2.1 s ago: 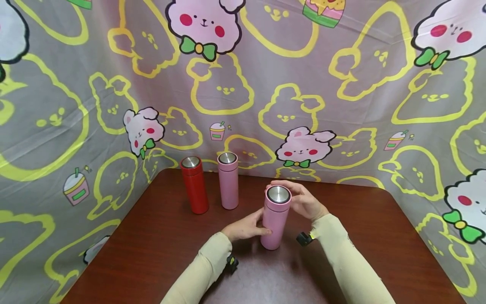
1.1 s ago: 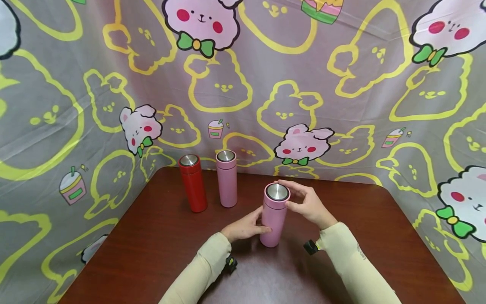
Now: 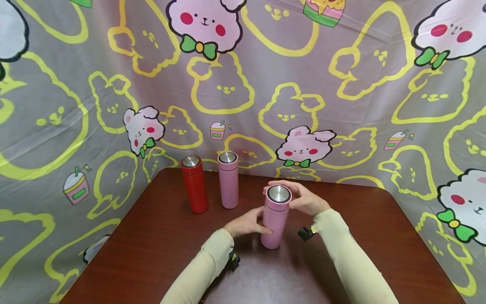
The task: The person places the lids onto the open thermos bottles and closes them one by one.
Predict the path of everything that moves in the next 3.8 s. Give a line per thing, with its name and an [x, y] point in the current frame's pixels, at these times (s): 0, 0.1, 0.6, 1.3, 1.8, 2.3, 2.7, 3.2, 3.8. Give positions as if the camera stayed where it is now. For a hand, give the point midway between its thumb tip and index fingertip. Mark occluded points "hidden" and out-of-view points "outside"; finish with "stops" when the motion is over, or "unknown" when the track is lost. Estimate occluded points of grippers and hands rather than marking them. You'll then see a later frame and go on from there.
pink thermos bottle: [274, 226] [274, 227] [274, 227] [274, 227] [274, 227] [275, 227] [271, 217] [267, 199] [269, 192]
pink thermos lid with steel top: [278, 197] [278, 197] [278, 197] [279, 197] [279, 197] [279, 197] [274, 189] [269, 172] [271, 164]
left hand: [275, 222] [275, 222] [275, 221] [277, 221] [276, 221] [277, 222] [274, 213] [269, 196] [271, 187]
right hand: [277, 194] [278, 195] [278, 195] [279, 195] [280, 194] [281, 194] [284, 194] [288, 208] [296, 215]

